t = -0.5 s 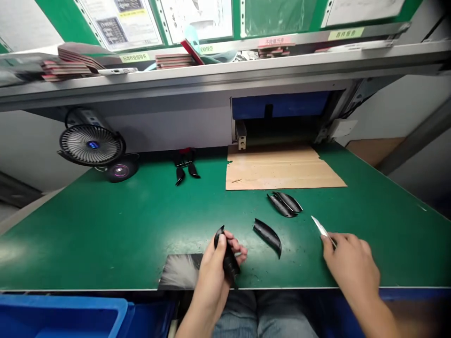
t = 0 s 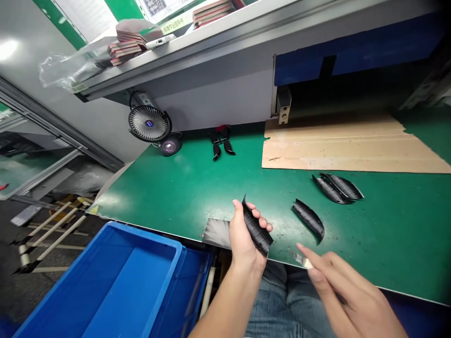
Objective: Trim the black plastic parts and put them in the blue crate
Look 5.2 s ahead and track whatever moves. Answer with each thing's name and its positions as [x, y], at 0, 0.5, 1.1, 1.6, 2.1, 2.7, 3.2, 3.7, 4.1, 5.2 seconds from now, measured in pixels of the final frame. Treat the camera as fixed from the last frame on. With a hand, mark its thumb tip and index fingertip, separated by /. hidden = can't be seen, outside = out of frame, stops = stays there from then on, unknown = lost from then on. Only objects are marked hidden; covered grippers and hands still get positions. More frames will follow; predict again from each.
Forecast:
white utility knife: [306, 263] [279, 269] [277, 258] [312, 258] [365, 260] [279, 266] [277, 266] [276, 261] [282, 267] [335, 205]
curved black plastic part: [256, 228] [246, 233] [247, 230] [258, 224] [255, 201] stops
curved black plastic part: [309, 220] [309, 220] [309, 220] [309, 220] [313, 263] [255, 235] [254, 236] [254, 235] [257, 236] [244, 196]
curved black plastic part: [330, 190] [330, 190] [330, 190] [330, 190] [330, 190] [330, 190] [330, 190] [330, 190] [330, 190] [311, 199]
left hand: [237, 200]/[250, 207] [231, 203]/[245, 213] [229, 207]/[246, 218] [245, 198]/[252, 203] [288, 203]/[299, 220] [232, 197]/[243, 210] [232, 197]/[246, 215] [231, 199]/[246, 215] [231, 201]/[244, 214] [250, 183]/[250, 185]
right hand: [313, 280]/[299, 249] [284, 279]/[278, 287] [284, 270]/[277, 266] [301, 261]/[308, 246] [352, 254]/[338, 245] [291, 280]/[277, 261] [287, 275]/[284, 286] [289, 273]/[282, 272] [300, 281]/[293, 267] [334, 205]/[324, 206]

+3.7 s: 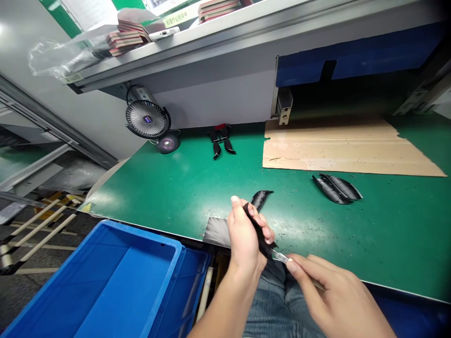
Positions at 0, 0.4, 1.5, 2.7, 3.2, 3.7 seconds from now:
white utility knife: [284, 259] [293, 264] [337, 205] [304, 264] [294, 263] [292, 259]
curved black plastic part: [260, 234] [263, 235] [249, 194] [248, 200] stops
curved black plastic part: [330, 190] [330, 190] [315, 199] [267, 236] [271, 239] [273, 245]
left hand: [237, 197]/[253, 213] [237, 199]/[250, 212] [256, 182]/[255, 183] [232, 205]/[245, 230] [234, 204]/[245, 233] [232, 208]/[245, 240]
right hand: [296, 271]/[288, 271] [308, 279]/[302, 265] [338, 205]/[327, 205] [311, 277]/[299, 251] [299, 272]/[286, 270] [301, 270]/[288, 264]

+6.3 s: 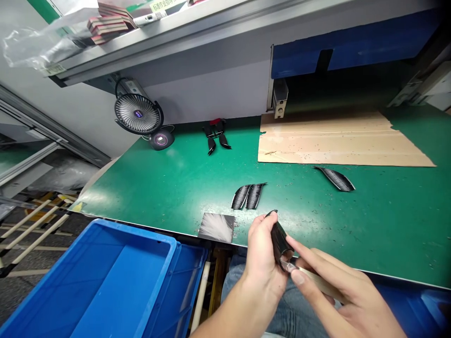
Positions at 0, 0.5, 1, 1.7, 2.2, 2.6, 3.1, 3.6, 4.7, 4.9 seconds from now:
white utility knife: [310, 278] [296, 268] [323, 271] [361, 183] [300, 255] [285, 260] [287, 257] [296, 256] [350, 221] [360, 215]
curved black plastic part: [240, 196] [240, 196] [240, 196] [240, 196] [240, 196] [240, 196] [240, 196] [240, 196] [238, 194] [269, 219]
curved black plastic part: [280, 240] [277, 240] [280, 235] [309, 208] stops
curved black plastic part: [337, 179] [337, 179] [337, 179] [334, 175] [266, 233] [270, 242] [271, 251] [270, 244] [323, 201] [323, 201]
left hand: [276, 215]/[271, 224] [272, 214]/[267, 222] [268, 206]/[268, 215] [298, 209]/[289, 203] [224, 194]/[234, 224] [220, 205]/[238, 239] [222, 216]/[244, 255] [227, 206]/[241, 239] [255, 211]/[254, 208] [259, 228]/[266, 228]
right hand: [297, 277]/[288, 242] [298, 274]/[286, 241] [294, 263]/[296, 258] [350, 179]/[356, 186] [299, 264]/[285, 238] [290, 257]/[277, 233] [289, 263]/[274, 239] [302, 268]/[296, 239] unknown

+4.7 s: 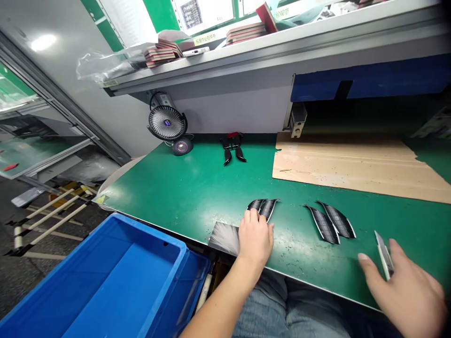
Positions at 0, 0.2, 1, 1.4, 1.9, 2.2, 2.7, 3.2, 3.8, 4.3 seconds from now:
white utility knife: [377, 250] [389, 245] stops
curved black plastic part: [254, 206] [288, 236] [243, 262] [232, 245] [233, 254] [231, 255] [220, 235] [230, 244] [225, 238] [277, 234]
left hand: [271, 225]/[270, 223] [277, 243]/[283, 245] [203, 216]/[208, 215] [200, 218]/[205, 217] [200, 218]/[205, 218] [200, 218]/[205, 218] [200, 218]/[205, 219] [201, 218]/[206, 219] [201, 217]/[206, 218] [227, 209]/[232, 207]

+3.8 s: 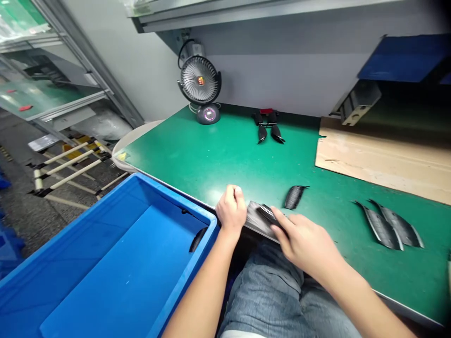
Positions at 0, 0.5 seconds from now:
curved black plastic part: [271, 217] [330, 224]
left hand: [237, 191]/[240, 193] [276, 187]/[278, 186]
right hand: [281, 233]/[276, 214] [338, 232]/[335, 219]

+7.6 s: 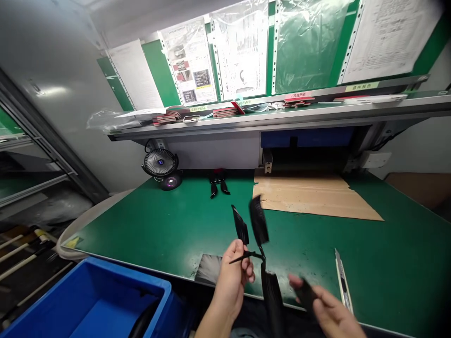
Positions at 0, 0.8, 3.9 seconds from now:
black plastic sprue with molded parts: [259, 255] [278, 266] hidden
left hand: [249, 240]/[250, 252] [279, 276]/[279, 283] unknown

